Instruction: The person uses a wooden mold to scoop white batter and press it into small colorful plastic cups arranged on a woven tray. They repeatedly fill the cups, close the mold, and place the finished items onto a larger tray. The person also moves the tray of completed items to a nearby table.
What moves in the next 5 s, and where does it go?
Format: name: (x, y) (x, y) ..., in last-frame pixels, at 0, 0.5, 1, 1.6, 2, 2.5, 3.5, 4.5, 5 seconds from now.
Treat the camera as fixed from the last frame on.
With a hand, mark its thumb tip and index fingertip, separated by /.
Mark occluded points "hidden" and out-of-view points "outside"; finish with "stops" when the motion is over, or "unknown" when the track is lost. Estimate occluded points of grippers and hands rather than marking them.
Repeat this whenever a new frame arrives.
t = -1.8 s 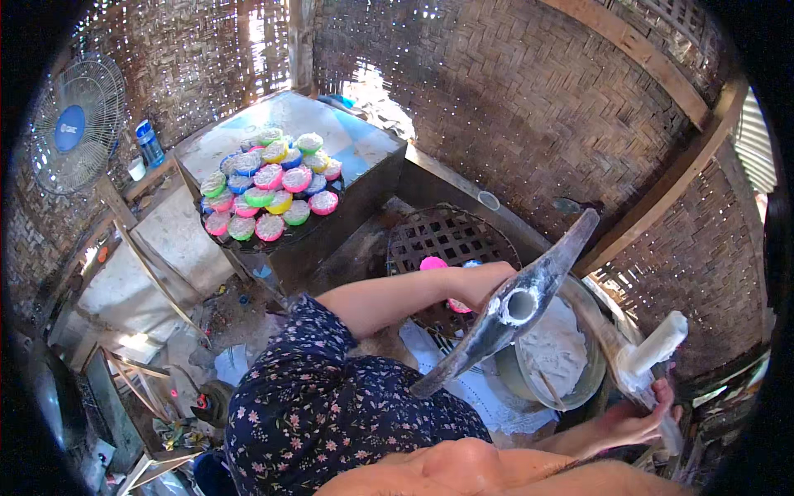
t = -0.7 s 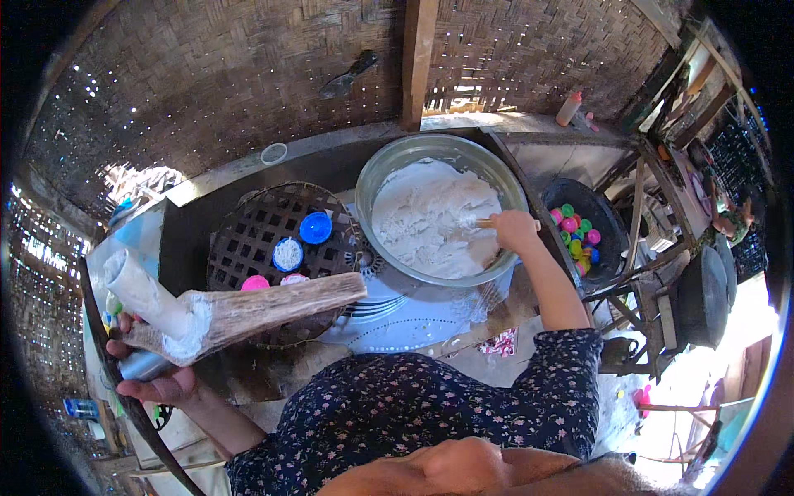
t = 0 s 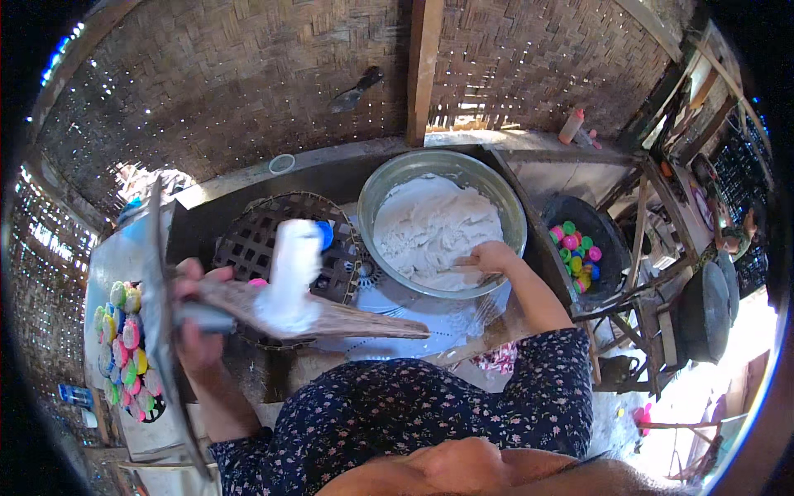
dark wooden press half with metal cylinder: (167, 317) (391, 230) (415, 226) (406, 213) (413, 222) (417, 199) (394, 209) (293, 188) (269, 259)
wooden press half with white plunger: (292, 310) (376, 288) (392, 279) (394, 272) (394, 275) (412, 257) (412, 267) (360, 270) (370, 239)
wooden batter spatula: (464, 262) (491, 209) (466, 210) (497, 189) (456, 216) (477, 175) (450, 203) (476, 241) hidden
left hand: (188, 329)/(188, 280) (395, 244)/(384, 215) (412, 238)/(400, 217) (409, 227)/(400, 204) (410, 233)/(402, 207) (410, 207)/(399, 189) (401, 213)/(397, 192) (327, 216)/(323, 204) (291, 280)/(290, 230)
right hand: (476, 262)/(475, 260) (522, 238)/(503, 235) (481, 217)/(467, 195) (531, 199)/(536, 178) (469, 226)/(461, 209) (496, 207)/(496, 200) (469, 219)/(480, 214) (464, 251)/(480, 229) (398, 267)/(352, 205)

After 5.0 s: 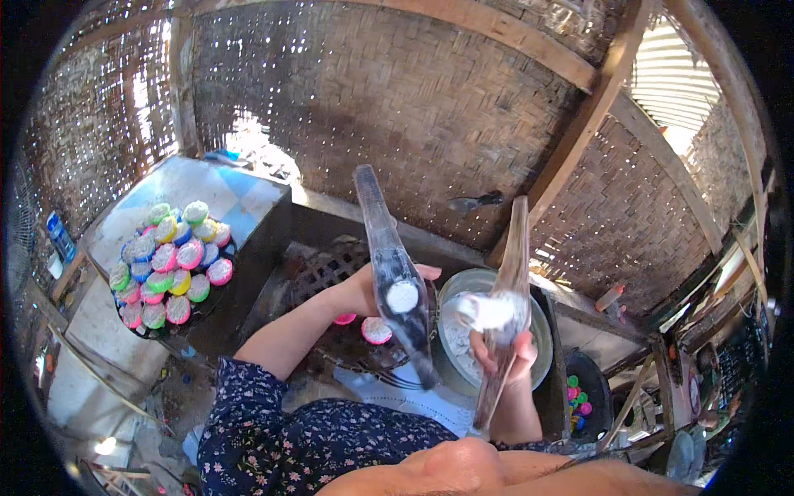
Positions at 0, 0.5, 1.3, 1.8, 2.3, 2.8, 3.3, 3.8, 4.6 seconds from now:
dark wooden press half with metal cylinder: (399, 291) (420, 285) (390, 279) (397, 281) (381, 283) (389, 282) (428, 274) (427, 287) (423, 290)
wooden press half with white plunger: (505, 312) (455, 278) (428, 251) (419, 265) (397, 267) (414, 266) (455, 257) (442, 274) (437, 276)
left hand: (406, 316)/(432, 281) (408, 309)/(409, 292) (354, 174)/(398, 144) (344, 189)/(377, 185) (327, 194)/(353, 191) (344, 176)/(375, 175) (383, 165)/(417, 167) (378, 198)/(399, 200) (379, 201)/(393, 208)
right hand: (528, 332)/(491, 287) (435, 344)/(466, 279) (485, 314)/(433, 333) (463, 294)/(452, 324) (438, 299)/(440, 330) (459, 303)/(443, 333) (496, 282)/(470, 311) (483, 290)/(474, 327) (472, 298)/(476, 328)

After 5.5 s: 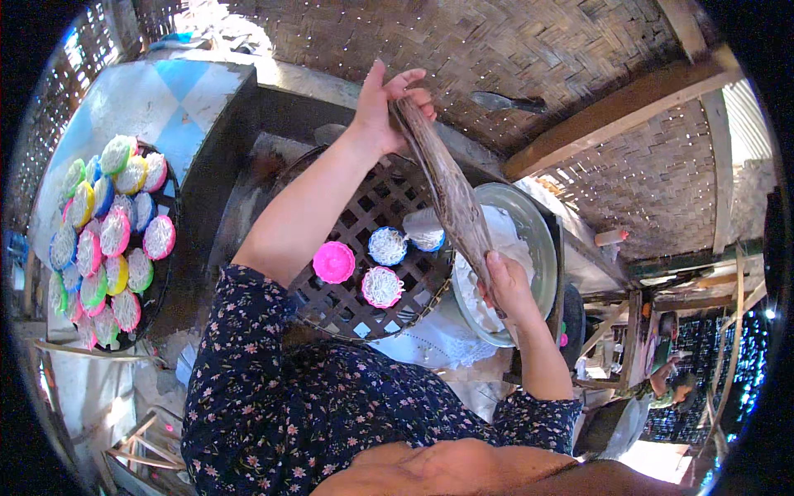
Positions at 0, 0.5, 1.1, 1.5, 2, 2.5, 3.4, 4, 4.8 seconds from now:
dark wooden press half with metal cylinder: (434, 218) (419, 191) (194, 302) (212, 304) (211, 307) (215, 304) (337, 256) (497, 393) (226, 390)
wooden press half with white plunger: (457, 205) (440, 185) (199, 285) (180, 303) (185, 303) (192, 306) (370, 229) (565, 467) (455, 377)
left hand: (380, 62)/(424, 76) (434, 216)/(438, 170) (232, 266)/(214, 236) (197, 292)/(203, 255) (210, 283)/(212, 259) (190, 291)/(216, 259) (352, 262)/(349, 249) (436, 383)/(441, 379) (280, 401)/(296, 347)
right hand: (491, 250)/(479, 276) (472, 262)/(455, 252) (410, 244)/(405, 237) (406, 242)/(407, 239) (408, 248)/(403, 243) (416, 244)/(418, 234) (485, 252)/(500, 216) (520, 456)/(590, 447) (482, 306)/(494, 292)

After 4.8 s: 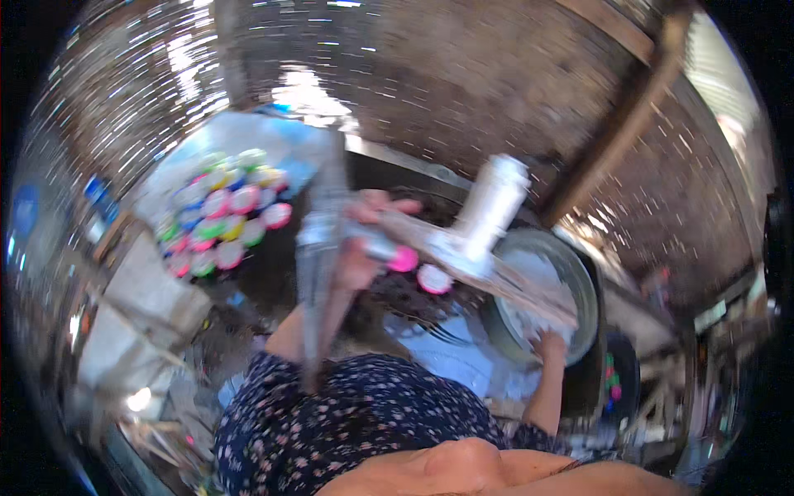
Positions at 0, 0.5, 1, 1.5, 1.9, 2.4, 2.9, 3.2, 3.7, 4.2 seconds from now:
dark wooden press half with metal cylinder: (323, 236) (313, 241) (336, 224) (331, 230) (476, 262) (524, 277) (518, 282) (528, 294) (521, 280) (524, 275)
wooden press half with white plunger: (469, 254) (405, 248) (424, 263) (427, 283) (503, 307) (518, 329) (479, 319) (484, 318) (484, 317) (490, 309)
wooden batter spatula: hidden (572, 331) (563, 320) (545, 337) (574, 336) (559, 335) (594, 324) (598, 318) (600, 304) (610, 298)
left hand: (355, 244)/(374, 220) (306, 250)/(328, 224) (321, 262)/(349, 210) (342, 258)/(350, 228) (499, 272)/(492, 247) (527, 296)/(534, 276) (513, 286)/(510, 271) (522, 299)/(521, 281) (515, 282)/(514, 267) (514, 284)/(516, 264)
right hand: (530, 340)/(541, 329) (574, 345)/(576, 343) (566, 335)/(565, 328) (547, 345)/(545, 344) (577, 346)/(575, 354) (550, 345)/(559, 343) (598, 344)/(585, 340) (600, 337)/(597, 319) (591, 316)/(588, 301) (616, 315)/(620, 308)

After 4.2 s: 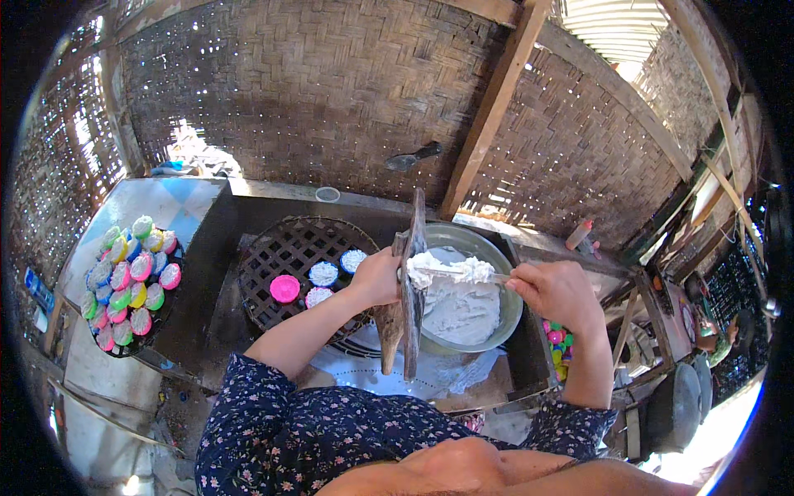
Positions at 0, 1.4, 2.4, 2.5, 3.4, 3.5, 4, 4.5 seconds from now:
dark wooden press half with metal cylinder: (414, 275) (395, 244) (293, 206) (280, 209) (294, 276) (304, 279) (305, 271) (274, 268)
wooden press half with white plunger: (390, 317) (415, 307) (360, 292) (357, 300) (303, 243) (303, 252) (307, 241) (295, 208)
wooden batter spatula: (490, 277) (476, 272) (482, 299) hidden hidden hidden hidden hidden
left hand: (406, 287)/(404, 267) (400, 245)/(399, 234) (329, 231)/(328, 214) (320, 236)/(320, 221) (293, 299)/(287, 281) (304, 304)/(299, 286) (309, 295)/(305, 277) (211, 199)/(236, 127)
right hand: (515, 289)/(521, 280) (483, 297)/(491, 287) (478, 299)/(490, 284) (442, 315)/(432, 287) (320, 332)/(299, 255) (321, 343)/(299, 270) (312, 306)/(325, 248) (381, 244)/(346, 310)

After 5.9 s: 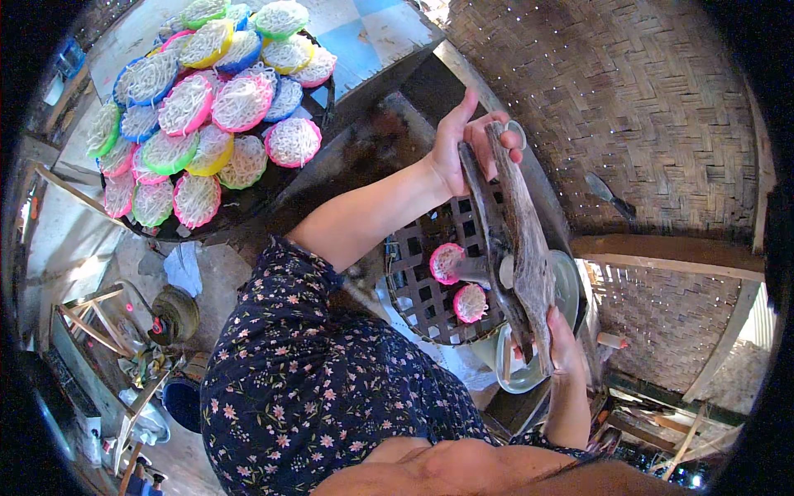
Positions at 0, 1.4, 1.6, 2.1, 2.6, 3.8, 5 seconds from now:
dark wooden press half with metal cylinder: (491, 260) (563, 324) (532, 348) (426, 349) hidden hidden hidden
wooden press half with white plunger: (531, 254) (591, 341) (551, 360) (426, 366) hidden hidden hidden
pink plastic cup: (448, 263) (460, 267) (455, 264) (453, 256) (463, 351) (444, 362) (291, 143)
left hand: (463, 85)/(502, 120) (448, 286)/(479, 225) (431, 281)/(478, 226) (429, 277)/(470, 194) (429, 355)/(495, 300) (426, 354)/(480, 295) (276, 223)/(188, 192)
right hand: (557, 308)/(518, 317) (530, 396)/(520, 360) (499, 407)/(498, 382) (404, 384)/(422, 382) (454, 352)/(469, 320) (447, 365)/(480, 333) (295, 159)/(331, 72)

